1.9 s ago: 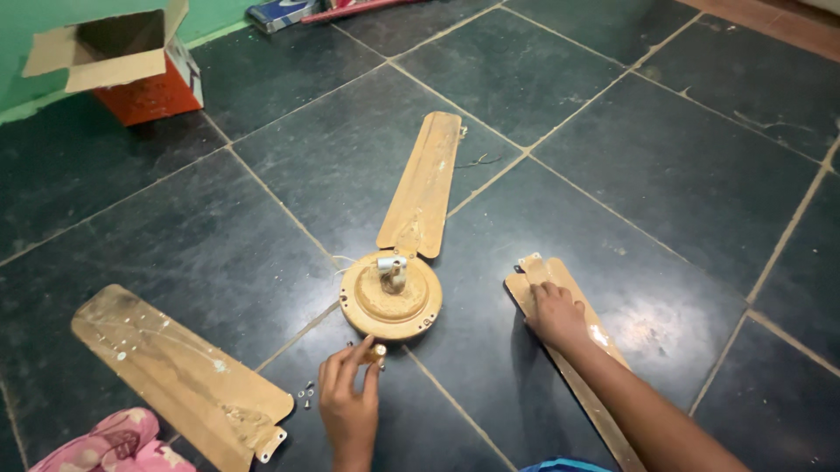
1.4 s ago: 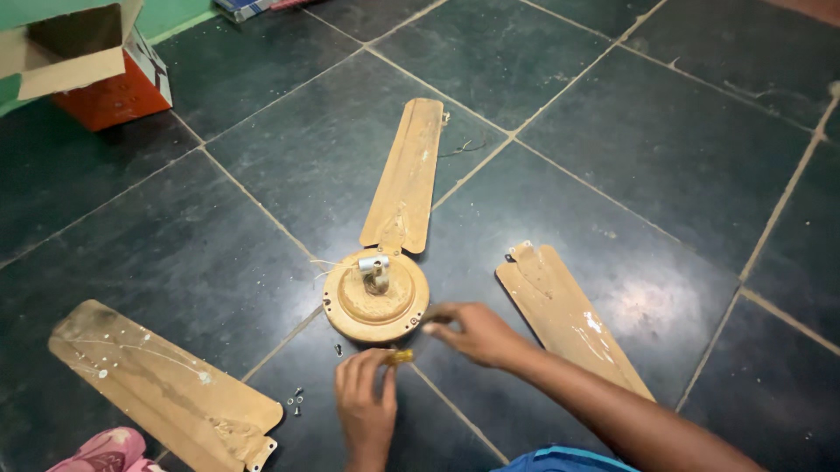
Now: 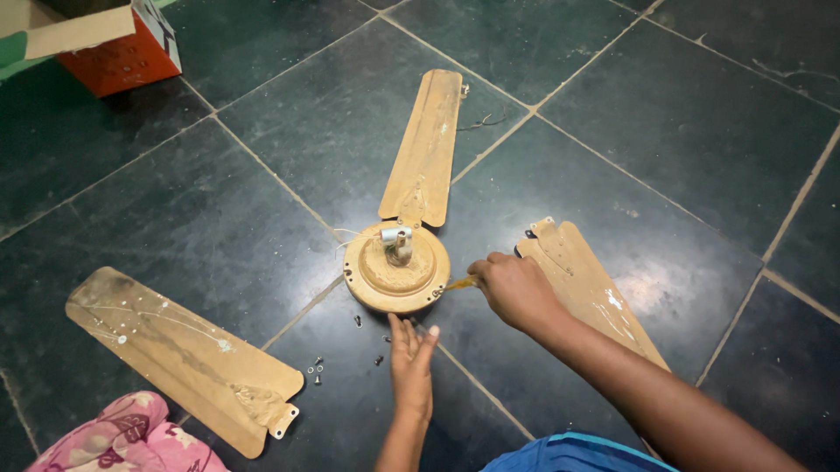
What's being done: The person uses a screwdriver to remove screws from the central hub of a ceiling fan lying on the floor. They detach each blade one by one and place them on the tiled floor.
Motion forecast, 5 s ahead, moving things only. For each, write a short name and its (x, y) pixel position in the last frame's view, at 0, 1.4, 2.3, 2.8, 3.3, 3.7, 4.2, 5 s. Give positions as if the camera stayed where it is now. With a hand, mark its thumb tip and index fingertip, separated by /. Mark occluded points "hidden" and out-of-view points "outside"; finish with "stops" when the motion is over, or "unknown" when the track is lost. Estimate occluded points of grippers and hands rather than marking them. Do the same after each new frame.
yellow screwdriver: (463, 283) (442, 283) hidden hidden hidden (425, 267) (426, 277) (436, 272)
ceiling fan hub with one blade: (396, 266) (391, 264) (399, 267) (417, 272) (432, 260) (441, 262) stops
left hand: (434, 330)/(392, 314) (372, 334)/(380, 312) (360, 330)/(371, 307) (421, 314)/(386, 279) (431, 288)/(406, 240) (431, 279)/(419, 247) (436, 284)/(425, 247) (447, 281)/(437, 235)
right hand: (476, 282)/(474, 274) (453, 283)/(448, 281) (447, 308)/(452, 301) (441, 300)/(432, 288) (425, 290)/(418, 264) (435, 268)/(436, 252) (444, 277)/(427, 270) (449, 273)/(438, 264)

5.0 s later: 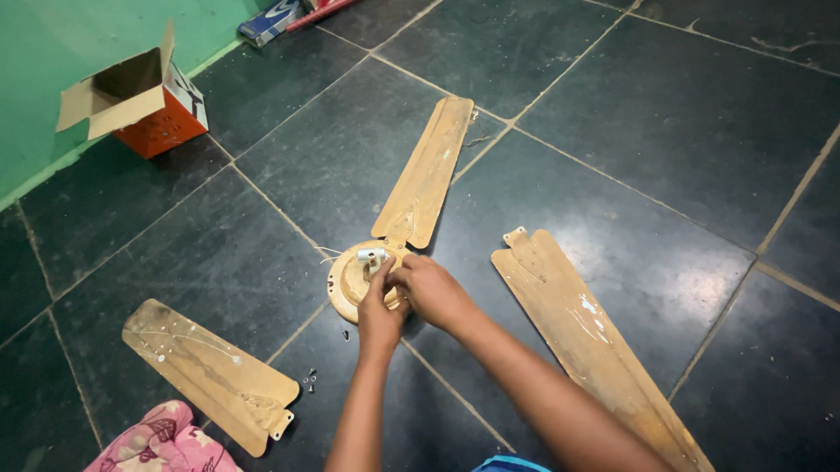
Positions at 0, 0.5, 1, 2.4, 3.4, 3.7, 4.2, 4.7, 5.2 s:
yellow screwdriver: (392, 291) (394, 293) (390, 292) (396, 288) (397, 299) (396, 292) (474, 240) (466, 226) (454, 219)
left hand: (408, 299)/(392, 257) (398, 297)/(390, 268) (404, 301)/(391, 260) (400, 299)/(387, 265) (394, 322)/(387, 314) (391, 315)/(383, 307) (453, 319)/(445, 310) (396, 298)/(392, 287) (358, 341)/(331, 322)
right hand: (400, 291)/(391, 283) (388, 293)/(404, 283) (402, 293)/(401, 295) (398, 293)/(402, 277) (412, 291)/(397, 290) (418, 280)/(401, 276) (486, 238)/(487, 225) (495, 222)/(494, 217) (453, 240)/(449, 231)

